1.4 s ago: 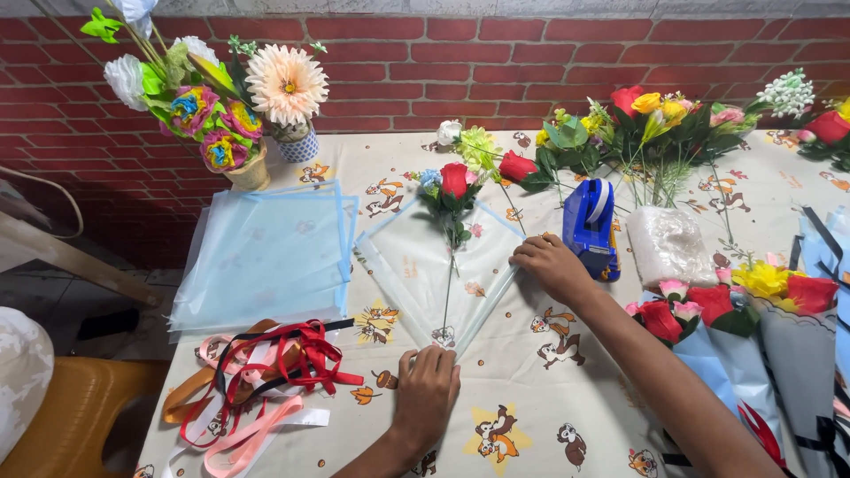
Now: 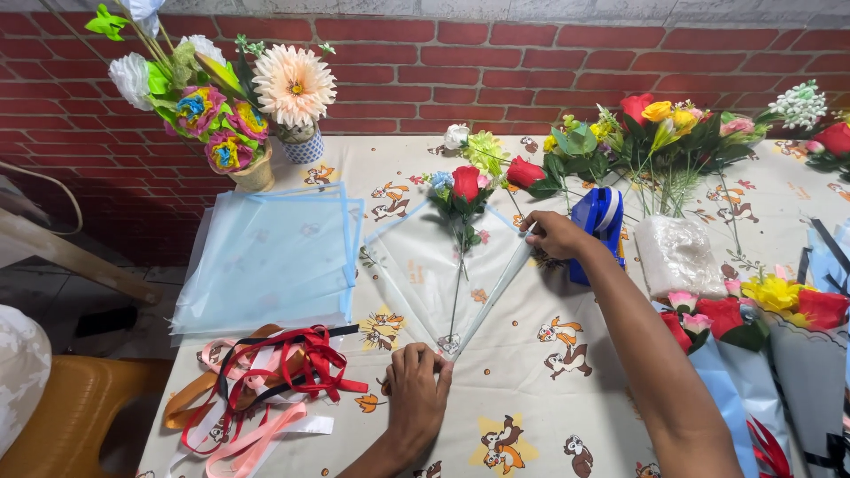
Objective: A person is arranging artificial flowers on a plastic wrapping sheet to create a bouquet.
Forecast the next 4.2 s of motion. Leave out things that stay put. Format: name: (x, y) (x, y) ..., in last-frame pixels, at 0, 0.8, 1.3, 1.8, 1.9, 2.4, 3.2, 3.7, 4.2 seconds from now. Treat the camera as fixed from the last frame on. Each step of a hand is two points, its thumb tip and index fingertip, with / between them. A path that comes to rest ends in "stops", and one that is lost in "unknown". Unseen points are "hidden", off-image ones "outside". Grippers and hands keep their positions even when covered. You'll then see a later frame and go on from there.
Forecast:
left hand: (449, 364)/(441, 368) (444, 360)/(436, 366) (448, 361)/(438, 375) (446, 363)/(425, 361) (446, 364)/(429, 342) (445, 374)/(453, 347) (445, 368)/(443, 367) (446, 357)/(458, 340) (442, 343)/(478, 305)
right hand: (528, 239)/(522, 232) (517, 232)/(513, 218) (515, 235)/(508, 221) stops

